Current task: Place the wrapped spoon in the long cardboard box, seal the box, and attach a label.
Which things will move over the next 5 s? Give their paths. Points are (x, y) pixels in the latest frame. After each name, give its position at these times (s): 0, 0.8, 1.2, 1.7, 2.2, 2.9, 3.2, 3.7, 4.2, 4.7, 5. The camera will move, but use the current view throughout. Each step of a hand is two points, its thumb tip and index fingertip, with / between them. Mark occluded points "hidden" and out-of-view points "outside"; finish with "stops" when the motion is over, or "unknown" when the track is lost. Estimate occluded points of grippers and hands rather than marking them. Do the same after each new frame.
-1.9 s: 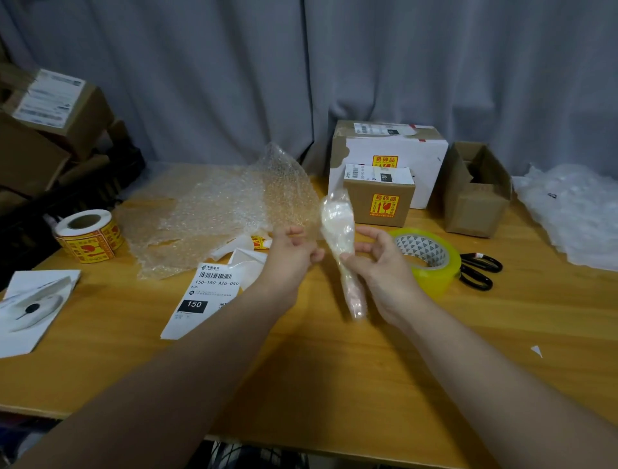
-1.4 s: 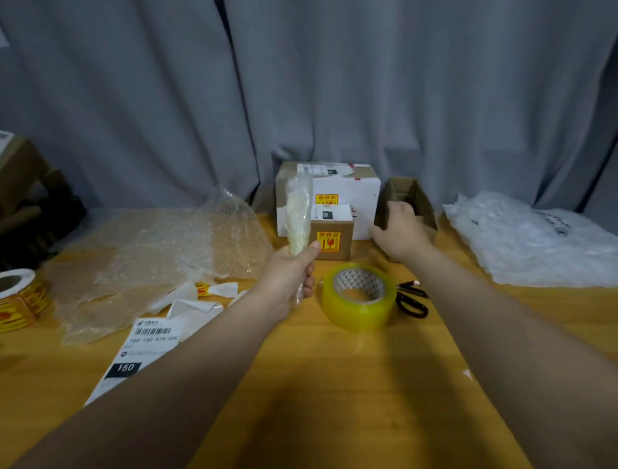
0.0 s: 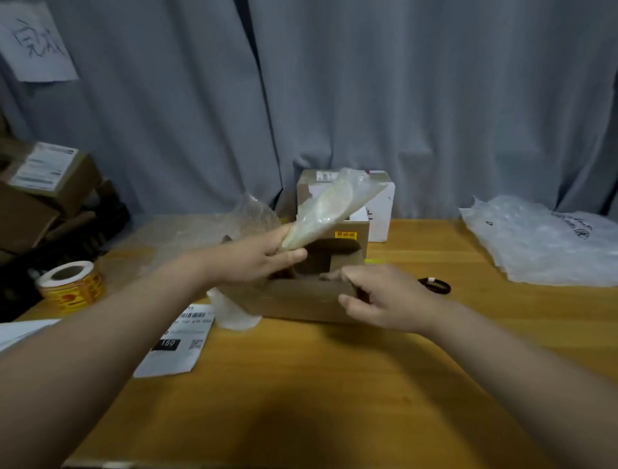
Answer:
bubble-wrapped spoon: (323, 213) (269, 270) (299, 283) hidden hidden hidden hidden hidden hidden hidden hidden
long brown cardboard box: (295, 286) (292, 298) (308, 305) (333, 291) (325, 285) (350, 298) stops
sheet of bubble wrap: (164, 247) (164, 247) (164, 247) (164, 247) (164, 247) (170, 241) (178, 232) (165, 166) (245, 104) (317, 151) (305, 177)
left hand: (310, 255)/(318, 236) (234, 266)/(254, 271) (295, 284)/(293, 278) (345, 274)/(319, 285) (302, 277)/(295, 271) (188, 274)/(174, 243) (165, 230)/(160, 234) (172, 185)/(159, 187) (199, 138)/(224, 164) (292, 124)/(276, 131) (264, 126)/(252, 150)
right hand: (335, 297)/(351, 297) (342, 315)/(365, 322) (348, 329)/(339, 318) (375, 310)/(392, 295) (315, 290)/(318, 267) (196, 252)/(191, 233) (252, 242)/(258, 233) (184, 137)/(215, 153) (278, 115)/(279, 107) (369, 116)/(371, 125) (383, 138)/(380, 149)

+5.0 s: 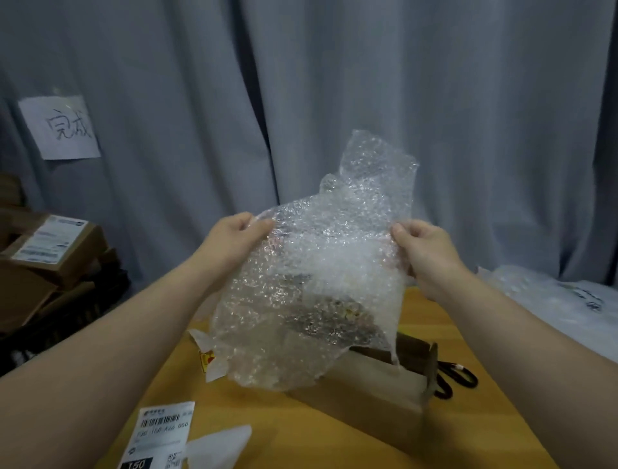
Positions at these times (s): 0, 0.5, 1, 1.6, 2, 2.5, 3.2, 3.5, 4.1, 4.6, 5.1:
long brown cardboard box: (359, 387) (359, 387) (359, 387) (359, 387) (359, 387) (359, 387) (366, 379) (371, 386) (354, 385) (344, 378) (340, 389)
sheet of bubble wrap: (319, 271) (327, 249) (370, 247) (285, 323) (322, 356) (359, 368) (348, 373) stops
left hand: (277, 216)/(264, 236) (302, 203)/(322, 210) (327, 279)/(314, 283) (320, 343)/(328, 355) (310, 347)/(317, 345) (330, 352)/(316, 368) (331, 358)/(318, 339) (325, 373)/(315, 375) (325, 377)/(297, 385) (326, 355)/(316, 344) (339, 370)/(331, 321)
right hand: (391, 225)/(390, 236) (350, 238)/(356, 214) (396, 236)/(399, 209) (330, 333)/(314, 321) (338, 357)/(333, 354) (350, 327)/(357, 377) (380, 363)/(410, 364) (351, 388)/(353, 367) (393, 374)/(399, 372) (369, 339)/(373, 312) (354, 357)/(354, 311)

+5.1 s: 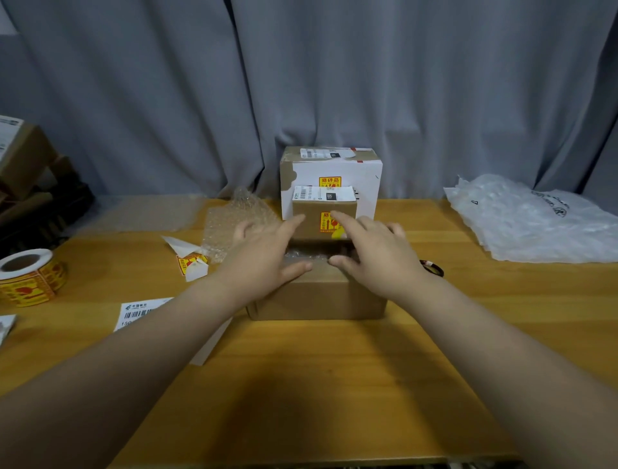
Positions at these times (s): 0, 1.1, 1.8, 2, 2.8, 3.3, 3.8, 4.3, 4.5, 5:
long brown cardboard box: (317, 282) (323, 278) (319, 285) (319, 285) (319, 285) (319, 285) (319, 285) (340, 286) (338, 287) (327, 285)
roll of yellowish packing tape: (340, 233) (359, 231) (356, 205) (358, 207) (340, 219) (334, 205) (344, 186) (378, 228) (360, 237) (342, 238)
left hand: (315, 261)/(308, 218) (331, 280)/(339, 245) (319, 197)/(318, 236) (321, 216)/(321, 235) (297, 218)/(305, 221) (264, 170)/(261, 178) (307, 228)/(259, 147) (311, 258)/(307, 252) (312, 256)/(306, 244) (261, 233)/(263, 239)
right hand: (329, 250)/(332, 207) (376, 241)/(368, 233) (341, 202)/(350, 196) (341, 203)/(350, 198) (315, 197)/(342, 194) (300, 169)/(302, 149) (315, 152)/(322, 156) (312, 195)/(321, 204) (298, 222)/(306, 220) (290, 231)/(304, 218)

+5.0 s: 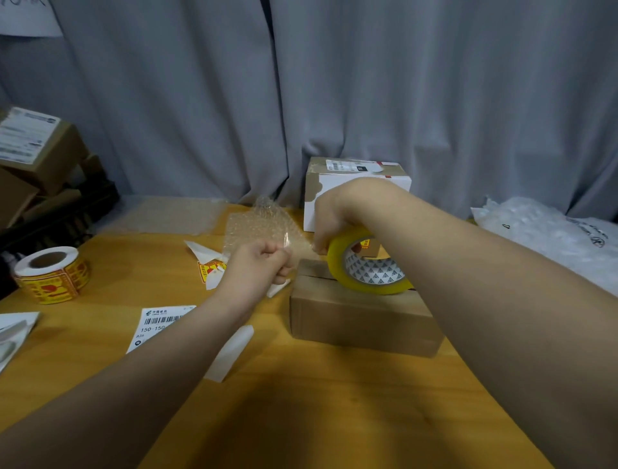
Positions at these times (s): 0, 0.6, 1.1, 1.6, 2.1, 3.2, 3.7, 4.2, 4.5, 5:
long brown cardboard box: (366, 309) (366, 309) (366, 309) (366, 309) (368, 312) (346, 298) (343, 298) (341, 294) (343, 294) (347, 299)
roll of yellowish packing tape: (373, 259) (359, 246) (361, 253) (356, 247) (354, 246) (390, 242) (414, 250) (423, 248) (467, 307) (469, 317)
left hand: (289, 247)/(290, 254) (290, 240)/(287, 261) (285, 265)/(278, 262) (289, 282)/(285, 266) (335, 311)/(321, 250) (346, 311)/(313, 234) (387, 314)/(345, 245) (385, 316)/(351, 245) (379, 323)/(362, 247) (360, 307)/(345, 251)
right hand: (319, 247)/(335, 236) (298, 190)/(294, 191) (309, 223)/(308, 211) (320, 187)/(336, 199) (345, 185)/(351, 218) (337, 214)/(357, 199) (354, 224)/(373, 219) (373, 216)/(404, 221) (393, 273)/(429, 271) (396, 276)/(441, 286)

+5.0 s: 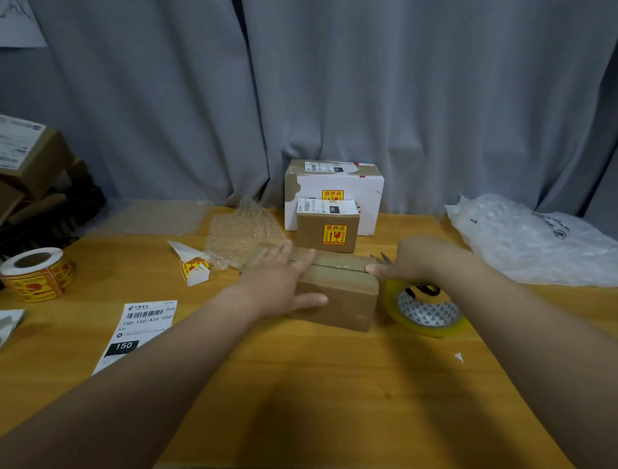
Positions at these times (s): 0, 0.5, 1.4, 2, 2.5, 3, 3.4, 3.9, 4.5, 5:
long brown cardboard box: (314, 287) (356, 269) (342, 281) (353, 273) (363, 262) (356, 263) stops
roll of yellowish packing tape: (428, 302) (362, 351) (257, 315) (256, 312) (270, 299) (270, 298) (265, 298) (262, 298) (252, 306) (251, 307)
black-handled scissors: (417, 288) (417, 288) (417, 288) (417, 288) (417, 288) (412, 279) (429, 293) (321, 220) (325, 237) (383, 319)
left hand: (328, 295)/(317, 245) (345, 256)/(327, 271) (294, 301)/(300, 274) (288, 288)/(288, 261) (306, 277)/(309, 261) (305, 274)/(306, 264) (300, 272)/(302, 259) (296, 272)/(299, 257) (295, 276)/(289, 272) (301, 271)/(286, 267)
right hand: (363, 267)/(404, 274) (364, 291)/(358, 298) (318, 257)/(313, 243) (301, 258)/(317, 236) (310, 263)/(328, 231) (416, 289)/(423, 290) (417, 291)/(433, 291) (316, 229)/(334, 214) (320, 246)/(334, 226) (371, 299)/(367, 337)

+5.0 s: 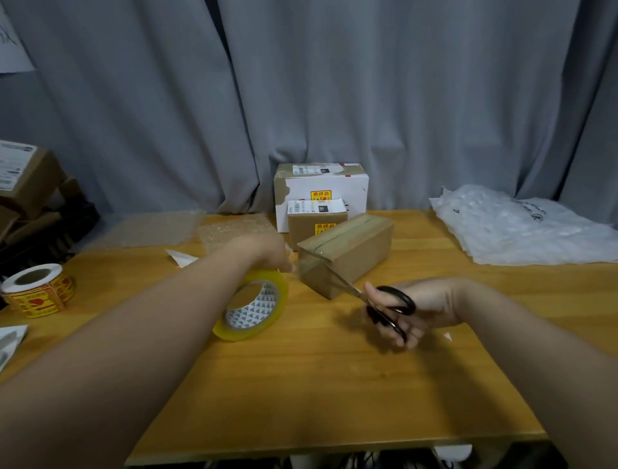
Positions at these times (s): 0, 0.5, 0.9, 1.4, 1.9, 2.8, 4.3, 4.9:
long brown cardboard box: (346, 252) (346, 252) (346, 252) (346, 252) (346, 252) (346, 252) (358, 266) (316, 272)
roll of yellowish packing tape: (249, 305) (250, 303) (254, 303) (237, 308) (242, 312) (357, 299) (434, 305) (434, 305)
black-handled scissors: (373, 304) (329, 291) (331, 297) (327, 312) stops
left hand: (295, 267)/(280, 265) (291, 266)/(280, 260) (293, 267)/(281, 259) (281, 262)/(277, 264) (283, 260)/(274, 263) (366, 275)/(352, 262) (337, 275)/(348, 270) (286, 250)/(280, 235)
right hand: (359, 285)/(360, 324) (307, 277)/(322, 312) (306, 294)/(334, 312) (323, 281)/(326, 285) (285, 258)/(275, 254) (364, 276)/(365, 278) (332, 277)/(362, 258) (349, 274)/(317, 236)

